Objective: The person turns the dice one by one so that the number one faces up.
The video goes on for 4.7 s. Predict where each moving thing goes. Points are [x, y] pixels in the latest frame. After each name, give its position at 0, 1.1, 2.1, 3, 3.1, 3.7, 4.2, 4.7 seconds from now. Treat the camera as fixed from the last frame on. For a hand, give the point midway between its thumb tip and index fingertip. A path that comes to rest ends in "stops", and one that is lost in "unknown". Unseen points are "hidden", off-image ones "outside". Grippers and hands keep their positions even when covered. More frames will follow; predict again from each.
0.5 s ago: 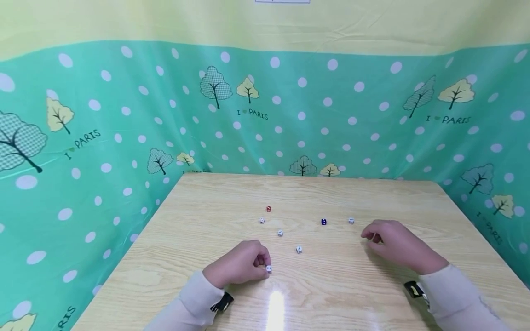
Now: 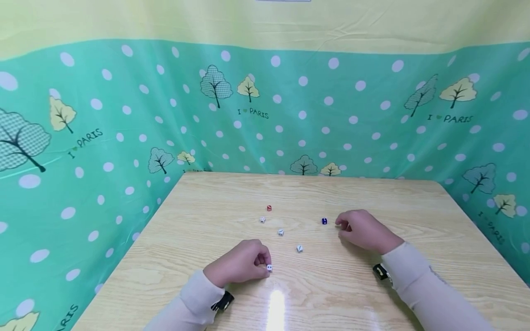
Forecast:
dark blue die: [325, 221] [325, 226] [338, 273] [342, 284] stops
right hand: [337, 231] [323, 231] [335, 281] [336, 292] [336, 291] [337, 291] [340, 291] [343, 290]

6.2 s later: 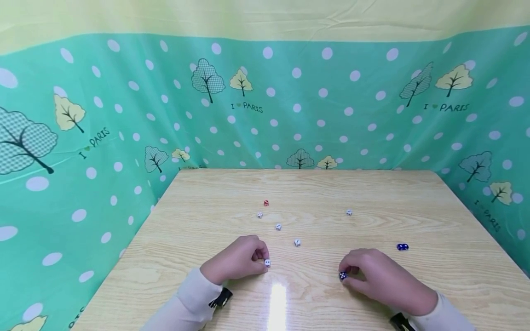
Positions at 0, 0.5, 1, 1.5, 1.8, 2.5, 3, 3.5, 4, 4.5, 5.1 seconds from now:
dark blue die: [343, 276] [343, 276] [345, 277] [345, 277] [344, 277] [345, 272] [347, 273] [347, 272] [348, 273] [349, 274] [357, 266]
right hand: [338, 283] [339, 283] [342, 283] [338, 286] [338, 286] [342, 279] [344, 279] [345, 279] [345, 280] [347, 280] [355, 272]

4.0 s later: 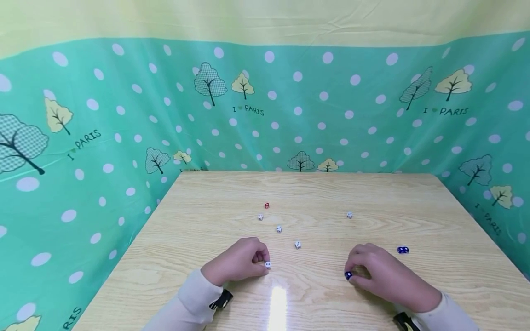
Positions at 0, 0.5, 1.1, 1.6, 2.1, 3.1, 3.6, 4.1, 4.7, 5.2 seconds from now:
dark blue die: [348, 275] [349, 276] [358, 268] [367, 263] [376, 260] [393, 251] [395, 251] [396, 251] hidden hidden
right hand: [346, 282] [347, 282] [355, 274] [364, 269] [374, 266] [391, 257] [394, 256] [395, 257] [377, 239] [354, 221]

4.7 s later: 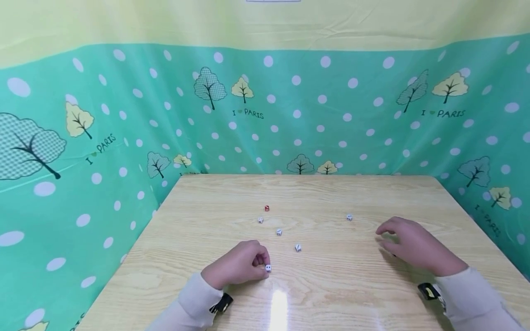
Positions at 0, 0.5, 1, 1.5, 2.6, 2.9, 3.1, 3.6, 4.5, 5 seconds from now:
white die: [349, 217] [349, 217] [348, 218] [348, 231] [347, 277] stops
right hand: [377, 241] [354, 223] [347, 223] [347, 237] [344, 284] [343, 284] [342, 284] [342, 284] stops

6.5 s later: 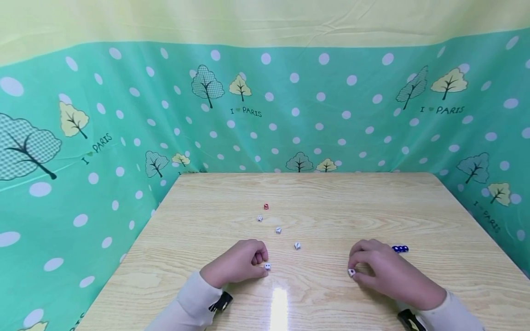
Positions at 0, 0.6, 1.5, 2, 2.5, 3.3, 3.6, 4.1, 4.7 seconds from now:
white die: [352, 272] [360, 266] [376, 258] [383, 254] [389, 251] stops
right hand: [349, 278] [357, 272] [373, 263] [381, 259] [387, 257] [389, 256] [390, 256] [386, 255] [351, 244]

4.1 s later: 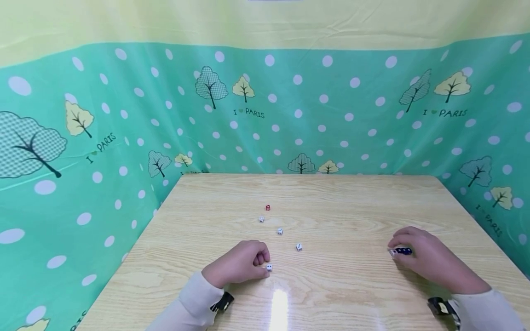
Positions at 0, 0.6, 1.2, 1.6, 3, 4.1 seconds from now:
white die: [299, 247] [299, 247] [299, 247] [299, 247] [316, 259] [332, 271]
right hand: [388, 257] [354, 246] [318, 249] [303, 250] [315, 263] [330, 276]

